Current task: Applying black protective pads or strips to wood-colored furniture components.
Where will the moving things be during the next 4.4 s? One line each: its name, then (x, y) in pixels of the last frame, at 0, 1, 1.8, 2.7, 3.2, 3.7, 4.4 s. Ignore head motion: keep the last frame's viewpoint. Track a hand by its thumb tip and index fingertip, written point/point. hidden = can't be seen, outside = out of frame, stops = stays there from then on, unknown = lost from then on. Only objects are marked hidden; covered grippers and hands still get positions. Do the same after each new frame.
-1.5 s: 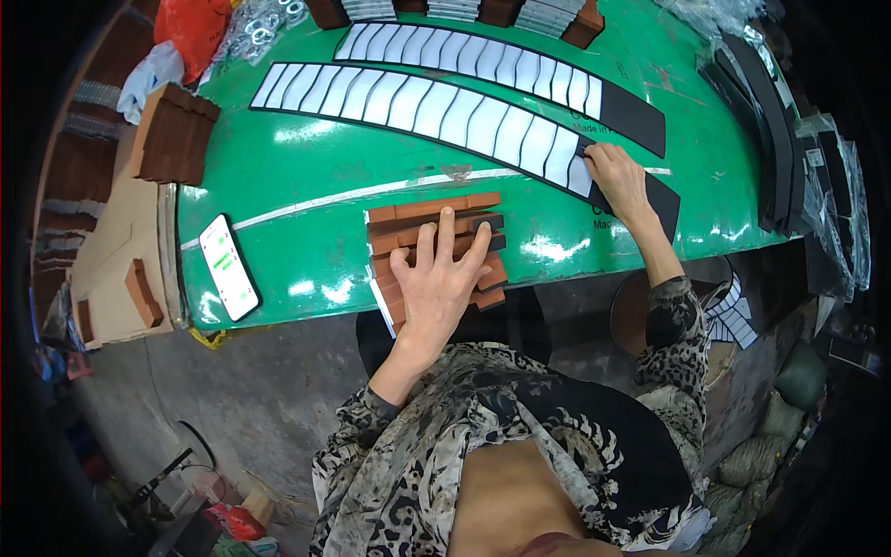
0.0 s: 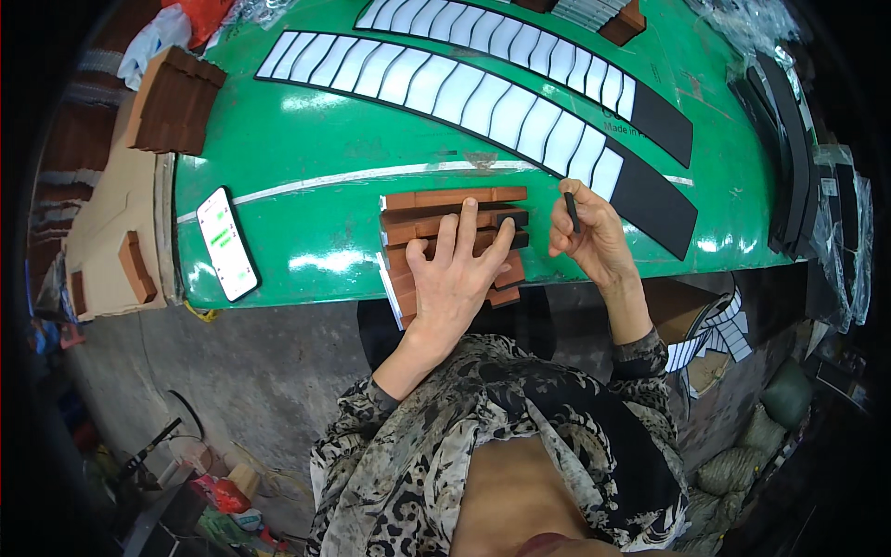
wood-colored notched panel: (434, 224) (454, 214) (432, 216) (431, 225) hidden hidden (427, 223)
wood-colored notched panel: (430, 240) (396, 235) (424, 232) (427, 241) hidden hidden (422, 239)
long black protective pad: (572, 212) (506, 253) (535, 200) (517, 195) (510, 198) stops
left hand: (496, 269)/(506, 225) (501, 268)/(491, 248) (494, 253)/(480, 213) (496, 263)/(484, 218) unknown
right hand: (577, 202)/(561, 192) (520, 259)/(525, 244) (538, 215)/(541, 192) (525, 204)/(524, 184) (520, 206)/(519, 188) unknown

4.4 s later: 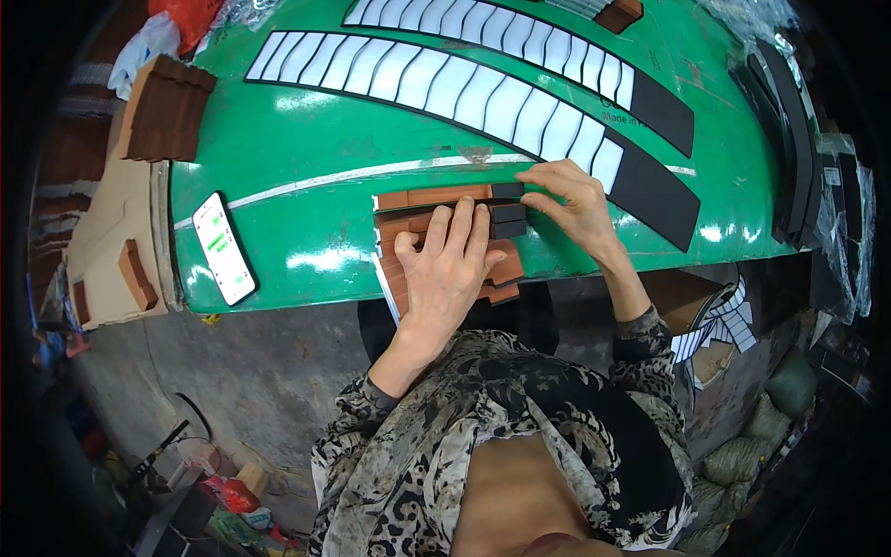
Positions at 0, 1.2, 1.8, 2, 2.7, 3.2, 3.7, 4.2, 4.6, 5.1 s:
wood-colored notched panel: (445, 195) (445, 195) (452, 188) (452, 190) (483, 185) stops
wood-colored notched panel: (425, 220) (451, 195) (452, 198) (449, 203) (474, 210) stops
wood-colored notched panel: (420, 235) (451, 211) (454, 213) (451, 218) (477, 226) stops
wood-colored notched panel: (395, 266) (449, 256) (455, 230) (454, 235) (481, 240) stops
wood-colored notched panel: (401, 297) (456, 288) (457, 247) (457, 250) (487, 253) stops
long black protective pad: (508, 189) (509, 177) (508, 180) (507, 184) (537, 183) stops
left hand: (494, 256)/(480, 212) (400, 326)/(392, 288) (417, 276)/(364, 162) (420, 272)/(375, 171) (395, 280)/(380, 197) (408, 266)/(395, 210) (407, 260)/(399, 207) (408, 255)/(398, 206) (406, 255)/(393, 209) (412, 247)/(395, 201)
right hand: (524, 201)/(522, 179) (515, 302)/(506, 260) (495, 252)/(539, 162) (492, 265)/(518, 166) (629, 84)/(636, 82) (633, 100)/(638, 101) (645, 104)/(630, 103) (631, 103)/(635, 104) (629, 118)/(632, 103) (641, 103)/(642, 99)

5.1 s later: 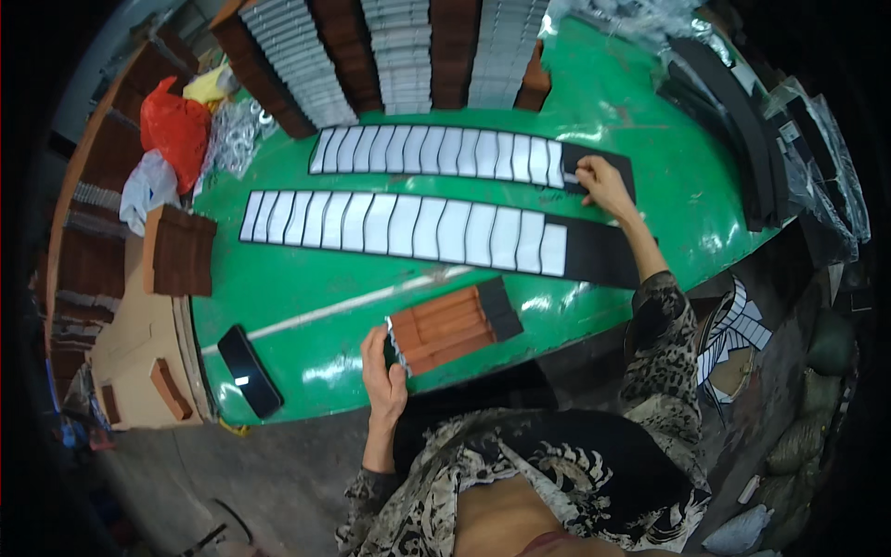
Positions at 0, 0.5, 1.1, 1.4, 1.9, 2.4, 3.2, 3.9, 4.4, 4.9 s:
wood-colored notched panel: (445, 298) (445, 298) (422, 317) (425, 318) (423, 321) stops
small black protective pad: (579, 173) (570, 189) (415, 323) (408, 323) (409, 323) (405, 323) stops
left hand: (399, 364)/(381, 328) (399, 374)/(385, 337) (403, 341)/(396, 317) (410, 343)/(399, 316) (415, 345)/(401, 319) unknown
right hand: (576, 173)/(577, 168) (574, 189)/(566, 182) (427, 329)/(421, 312) (426, 328)/(414, 312) stops

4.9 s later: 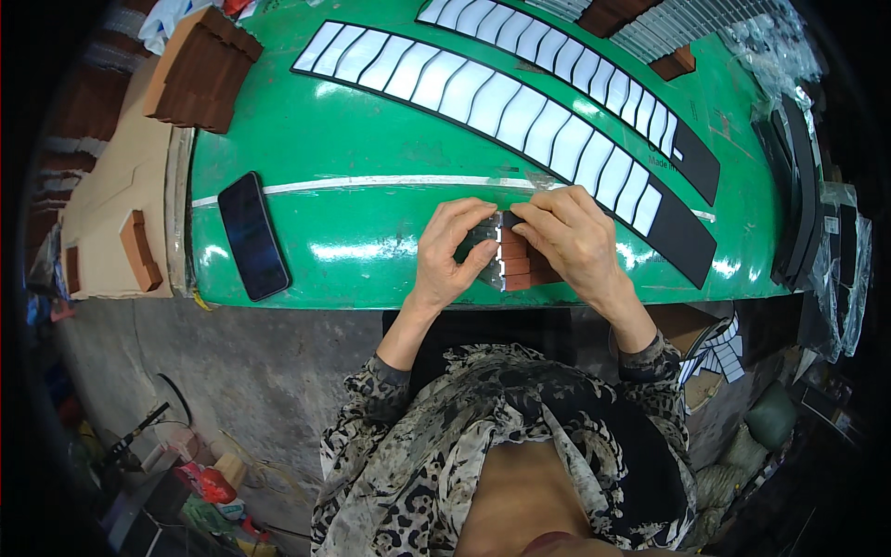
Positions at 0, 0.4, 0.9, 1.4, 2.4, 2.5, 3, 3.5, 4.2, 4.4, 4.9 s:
wood-colored notched panel: (513, 220) (515, 220) (517, 220) (556, 213) (538, 206) stops
wood-colored notched panel: (514, 237) (514, 237) (514, 237) (514, 237) (514, 237) (514, 237) (551, 235) (552, 232) (522, 236) stops
small black protective pad: hidden hidden hidden hidden (676, 160) (681, 159) (668, 185) (532, 267) (509, 233) stops
right hand: (523, 230)/(524, 210) (522, 231)/(522, 211) (546, 232)/(534, 209) (604, 207)/(599, 186) (665, 167)/(681, 161) (672, 162)/(688, 166) (653, 189)/(667, 187) (529, 288)/(530, 265) (522, 250)/(521, 229) stops

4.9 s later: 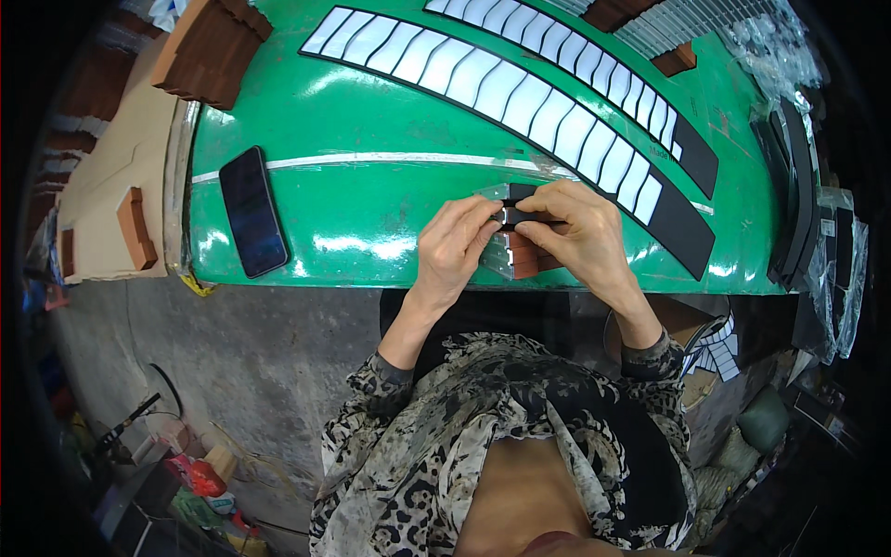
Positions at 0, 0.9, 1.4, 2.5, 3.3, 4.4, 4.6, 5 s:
wood-colored notched panel: (535, 217) (529, 218) (519, 216) (543, 180) stops
wood-colored notched panel: (523, 241) (523, 241) (523, 241) (523, 241) (526, 224) (522, 228) (525, 228) (552, 224)
small black protective pad: (517, 216) (512, 218) hidden (506, 143) stops
small black protective pad: hidden hidden hidden (686, 135) (532, 228) (516, 228) stops
left hand: (495, 223)/(495, 205) (493, 223)/(494, 207) (472, 225)/(499, 211) (466, 234)/(472, 221) (494, 230)/(493, 209) (498, 232)/(494, 215) (496, 231)/(494, 214) (481, 243)/(514, 225)
right hand: (525, 228)/(528, 206) (523, 229)/(523, 205) (536, 240)/(520, 219) (691, 140)/(689, 137) (532, 237)/(530, 214) (525, 235)/(521, 214) (526, 236)/(521, 209) (643, 185)/(644, 169)

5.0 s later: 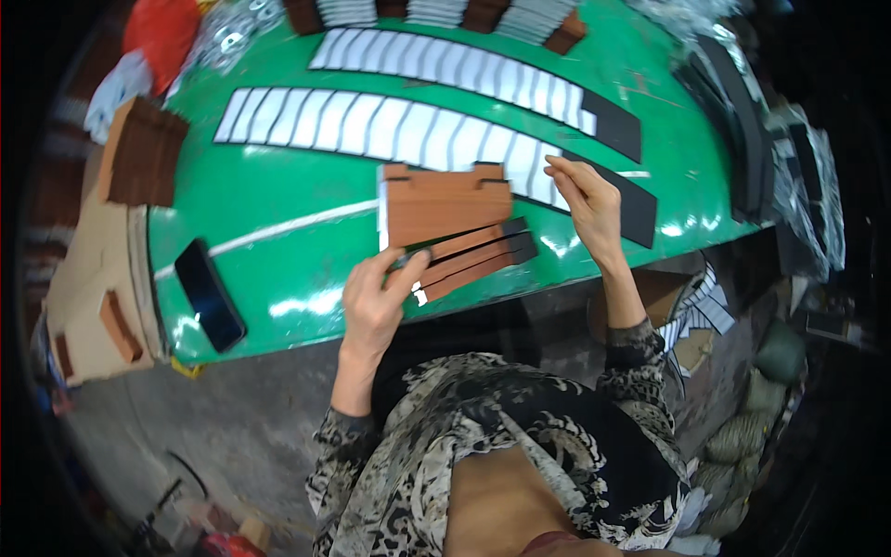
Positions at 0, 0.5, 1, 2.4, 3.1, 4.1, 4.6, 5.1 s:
wood-colored notched panel: (476, 274) (476, 274) (476, 274) (476, 274) (476, 274) (476, 274) (476, 274) (476, 294)
shorter black-and-white pad backing sheet: (487, 74) (487, 74) (496, 56) (496, 73) stops
small black protective pad: hidden (590, 108) (595, 103) (457, 292) (437, 271) (444, 270) (431, 269) (430, 277)
left hand: (403, 277)/(425, 254) (394, 275)/(395, 258) (402, 291)/(399, 276) (422, 282)/(413, 263) (426, 284)/(416, 264) (423, 284)/(422, 263) (405, 289)/(423, 268) (410, 296)/(405, 291)
right hand: (555, 175)/(551, 159) (588, 117)/(590, 106) (601, 100)/(599, 94) (465, 309)/(455, 286) (450, 280)/(445, 260) (453, 285)/(447, 255) (595, 125)/(597, 117) (596, 103)/(592, 92)

